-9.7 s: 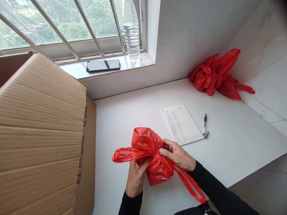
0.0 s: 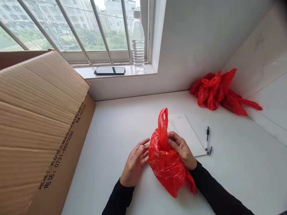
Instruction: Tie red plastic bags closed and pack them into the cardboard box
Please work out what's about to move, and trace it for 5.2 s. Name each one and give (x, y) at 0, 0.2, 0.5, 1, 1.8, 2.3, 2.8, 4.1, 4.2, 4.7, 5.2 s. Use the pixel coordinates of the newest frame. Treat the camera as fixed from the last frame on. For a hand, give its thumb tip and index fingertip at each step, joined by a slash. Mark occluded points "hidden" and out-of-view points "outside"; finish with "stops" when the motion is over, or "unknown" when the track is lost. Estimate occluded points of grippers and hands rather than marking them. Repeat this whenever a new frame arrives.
knotted red plastic bag: (166, 160) (161, 167) (155, 175) (159, 165) (158, 159) (156, 158) (156, 160) (153, 151) (152, 152) (152, 153) (148, 147)
left hand: (144, 146)/(151, 140) (150, 152)/(150, 140) (148, 150)/(147, 142) (154, 158)/(152, 141) (152, 152)/(154, 145) (154, 153)/(155, 154) (153, 152)/(153, 152) (153, 153)/(152, 149) (151, 152)/(149, 148) (149, 150)/(149, 148) (148, 150)/(147, 146)
right hand: (168, 140)/(165, 141) (169, 138)/(160, 139) (160, 153)/(157, 153) (165, 143)/(161, 141) (166, 139)/(161, 135) (162, 144)/(158, 139) (161, 144)/(155, 144) (159, 148)/(153, 144) (157, 150)/(153, 141) (159, 147)/(156, 151) (156, 152)/(156, 150)

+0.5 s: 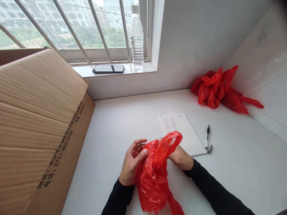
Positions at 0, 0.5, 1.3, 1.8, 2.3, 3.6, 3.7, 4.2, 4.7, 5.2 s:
knotted red plastic bag: (153, 173) (158, 163) (157, 157) (155, 156) (155, 158) (152, 149) (151, 150) (151, 151) (147, 145) (147, 146)
left hand: (146, 149)/(146, 140) (152, 156)/(151, 139) (151, 151)/(153, 143) (153, 151)/(153, 152) (151, 150)/(152, 150) (152, 151)/(150, 147) (149, 150)/(147, 146) (148, 148)/(147, 146) (146, 148)/(146, 144) (146, 147)/(145, 142)
right hand: (158, 151)/(155, 152) (164, 141)/(160, 139) (164, 137)/(160, 134) (161, 142)/(157, 137) (160, 142)/(154, 142) (157, 146)/(152, 142) (156, 148)/(151, 140) (157, 145)/(155, 149) (154, 150)/(155, 149) (154, 152)/(153, 147)

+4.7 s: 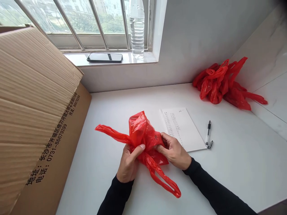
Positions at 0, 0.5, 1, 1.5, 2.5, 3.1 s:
knotted red plastic bag: (146, 140) (146, 141) (152, 137) (150, 135) (151, 129) (151, 130)
left hand: (145, 143)/(145, 139) (145, 142)/(144, 137) (140, 144)/(144, 134) (147, 147)/(144, 130) (136, 143)/(149, 134) (138, 140)/(143, 128)
right hand: (153, 146)/(154, 144) (154, 147)/(152, 142) (163, 134)/(157, 132) (158, 142)/(159, 131) (159, 139)/(157, 128) (171, 127)/(160, 127)

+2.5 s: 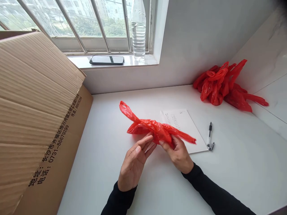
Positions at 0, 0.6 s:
left hand: (138, 145)/(151, 135) (140, 142)/(145, 129)
right hand: (161, 141)/(159, 130) (172, 129)/(162, 129)

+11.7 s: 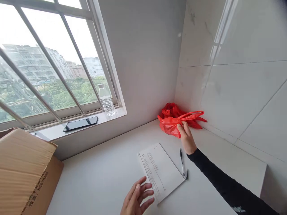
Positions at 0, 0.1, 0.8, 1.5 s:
knotted red plastic bag: (171, 125) (155, 149) outside outside
left hand: (139, 181)/(146, 176) (133, 181)/(141, 175) (130, 204)/(137, 194) (138, 206)/(140, 195)
right hand: (179, 126)/(175, 127) (168, 153)/(162, 153) (143, 186)/(140, 184) (142, 192)/(137, 187)

